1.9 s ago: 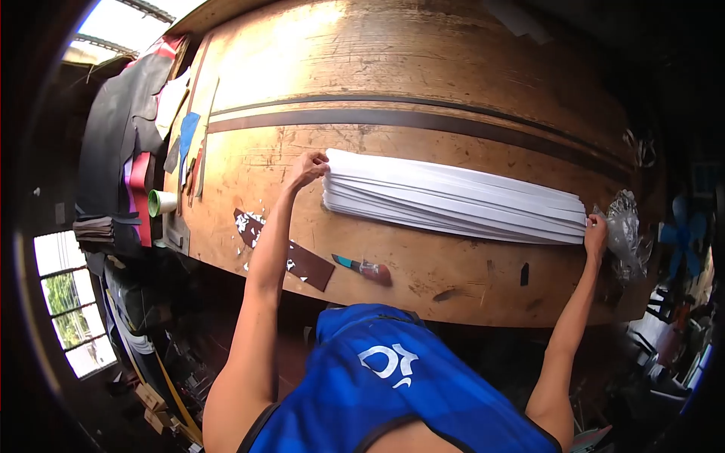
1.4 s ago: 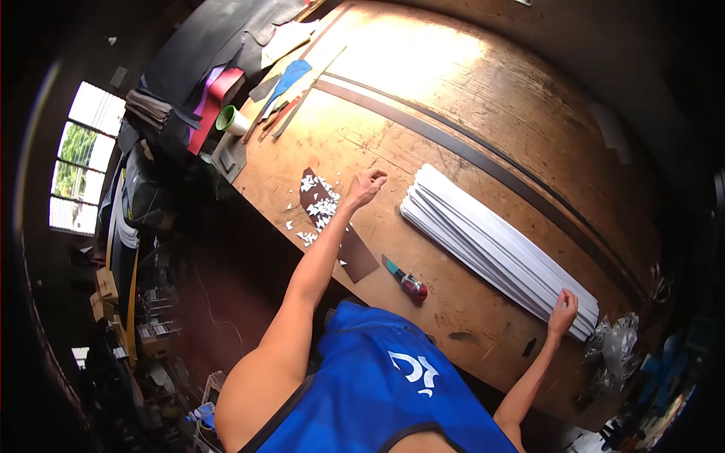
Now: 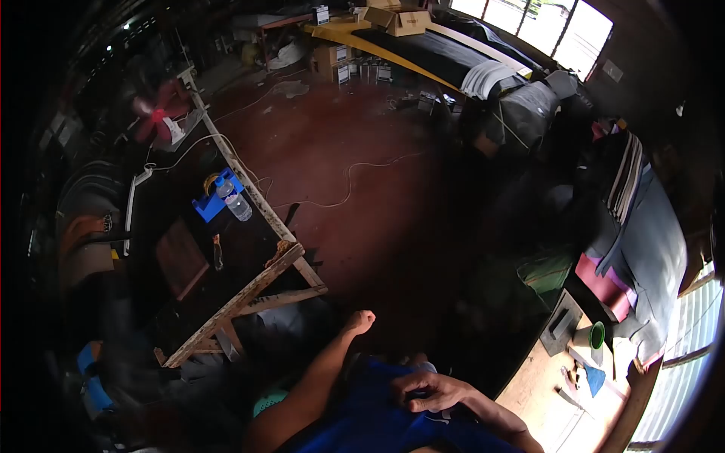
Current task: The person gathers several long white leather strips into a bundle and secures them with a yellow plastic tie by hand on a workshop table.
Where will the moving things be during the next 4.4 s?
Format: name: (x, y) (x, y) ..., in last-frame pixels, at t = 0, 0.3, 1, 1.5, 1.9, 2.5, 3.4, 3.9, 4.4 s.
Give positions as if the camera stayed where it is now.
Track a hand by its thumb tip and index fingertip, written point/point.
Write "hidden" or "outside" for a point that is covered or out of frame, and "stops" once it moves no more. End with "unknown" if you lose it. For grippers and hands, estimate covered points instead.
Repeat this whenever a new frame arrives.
left hand: (372, 320)/(372, 320) (356, 326)/(357, 327) (366, 235)/(368, 239) (321, 116)/(321, 119) (312, 130)/(312, 131) (298, 51)/(300, 52) (434, 55)/(435, 55) stops
right hand: (412, 412)/(404, 409) (441, 291)/(427, 305) (391, 89)/(389, 105) (358, 53)/(358, 63) (329, 30)/(332, 37) (316, 16)/(312, 22) (431, 124)/(430, 126) (455, 142)/(454, 145) (451, 148)/(451, 147)

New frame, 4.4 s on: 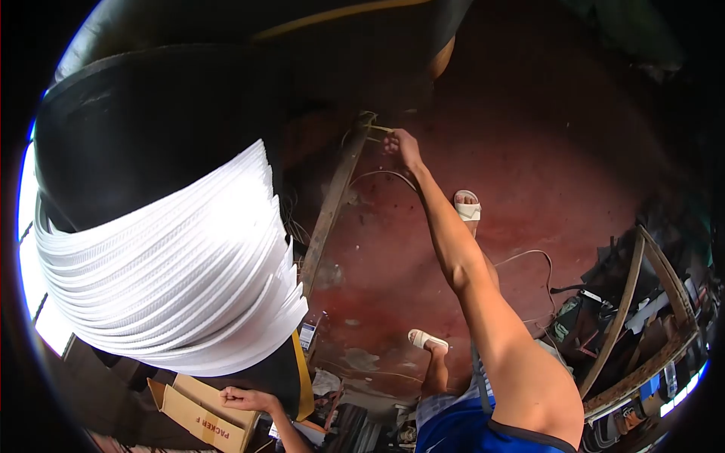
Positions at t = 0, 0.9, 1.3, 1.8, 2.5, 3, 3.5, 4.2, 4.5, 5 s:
yellow plastic tie: (378, 128) (457, 194) (528, 398) (626, 406) hidden hidden hidden hidden hidden hidden
left hand: (225, 391)/(226, 389) (226, 383)/(226, 382) outside (595, 409)/(591, 405) unknown
right hand: (394, 131)/(389, 133) (520, 230)/(519, 232) (574, 372)/(574, 363) (661, 373)/(661, 370) unknown

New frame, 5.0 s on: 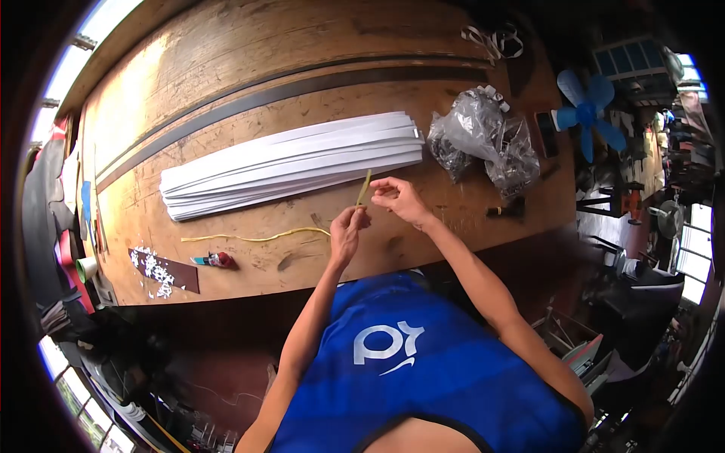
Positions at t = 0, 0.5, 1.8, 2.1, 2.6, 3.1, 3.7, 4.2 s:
left hand: (363, 210)/(367, 209) (371, 212)/(367, 218) (411, 171)/(403, 167) (412, 169)/(401, 164) (409, 165)/(396, 161) (405, 164)/(392, 155) (405, 160)/(394, 151) (410, 161)/(400, 156)
right hand: (374, 196)/(373, 187) (386, 109)/(387, 106) (367, 110)/(390, 118) (367, 111)/(394, 119) (364, 112)/(385, 123) (357, 119)/(378, 125) (365, 116)/(384, 122) (365, 118)/(381, 127)

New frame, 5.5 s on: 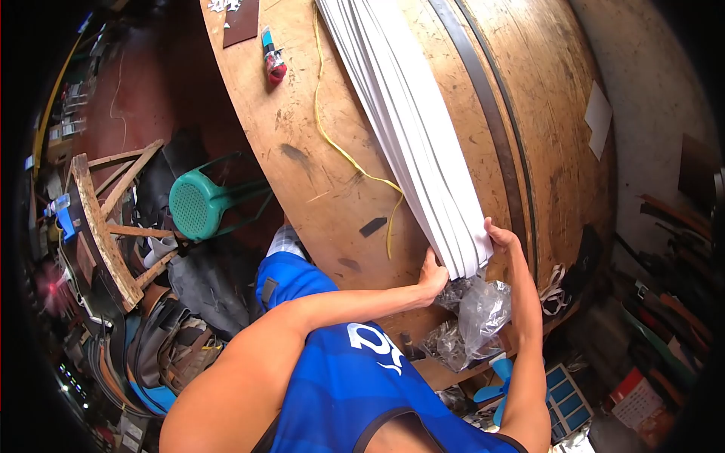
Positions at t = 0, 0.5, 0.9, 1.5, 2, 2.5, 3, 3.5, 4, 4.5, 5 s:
bundle of long white leather strips: (408, 131) (408, 131) (408, 134) (406, 133) (403, 127) (402, 123) (399, 123) (398, 128) (397, 123) stops
yellow plastic tie: (353, 162) (353, 162) (353, 162) (377, 191) (384, 198) (399, 205) (359, 119) (399, 206) (400, 201) (386, 165) (385, 160)
left hand: (455, 264)/(440, 243) (443, 268)/(443, 243) (404, 258)/(417, 250) (429, 257)/(441, 246) (457, 252)/(469, 238) (491, 184)/(479, 176) (482, 150)/(477, 147) (478, 84)/(467, 75) (379, 190)/(385, 184) (366, 146)/(360, 141) (367, 143)/(362, 138)

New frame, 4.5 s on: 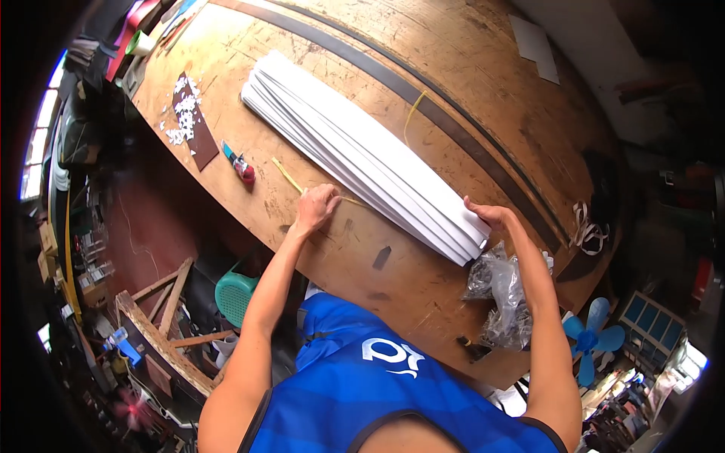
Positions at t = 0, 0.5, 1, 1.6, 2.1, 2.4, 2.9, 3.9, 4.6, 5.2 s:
yellow plastic tie: (362, 205) (359, 202) (357, 201) (345, 193) (322, 172) (323, 173) (318, 170) (354, 157) stops
left hand: (340, 198)/(333, 196) (339, 195)/(333, 193) (334, 193)/(332, 189) (319, 182)/(318, 181) (291, 171)/(289, 169) (286, 176)/(283, 176) (275, 183)/(272, 183) (360, 70)/(366, 66) (362, 130)/(370, 127) (356, 136)/(367, 131)
right hand: (463, 199)/(458, 217) (464, 200)/(472, 215) (443, 149)/(453, 157) (405, 113)/(410, 118) (377, 95)/(382, 99) (366, 94)/(369, 99) (356, 85)/(359, 90) (368, 138)/(368, 137) (368, 123)/(370, 120) (373, 117)/(375, 115)

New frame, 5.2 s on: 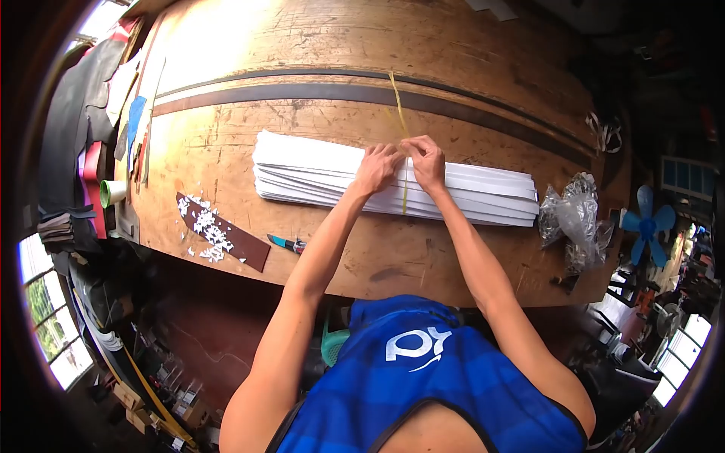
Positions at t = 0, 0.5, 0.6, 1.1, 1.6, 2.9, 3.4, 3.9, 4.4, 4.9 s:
yellow plastic tie: (406, 186) (406, 187) (406, 188) (405, 151) (404, 155) (402, 157) (402, 160) (403, 161) (400, 159) (408, 158)
left hand: (395, 166)/(401, 156) (397, 159)/(400, 145) (403, 162)/(405, 156) (413, 162)/(411, 162) (407, 161)/(407, 162) (404, 168)/(406, 167) (403, 171)/(405, 169) (403, 171)/(406, 168) (401, 168)/(404, 165) (407, 167)/(408, 166)
right hand: (406, 144)/(405, 141) (408, 151)/(406, 149) (407, 150)/(405, 149) (408, 144)/(406, 139) (407, 217)/(413, 157) (409, 214)/(413, 158) (408, 213)/(414, 160) (409, 212)/(408, 160) (410, 210)/(407, 159) (405, 215)/(410, 164)

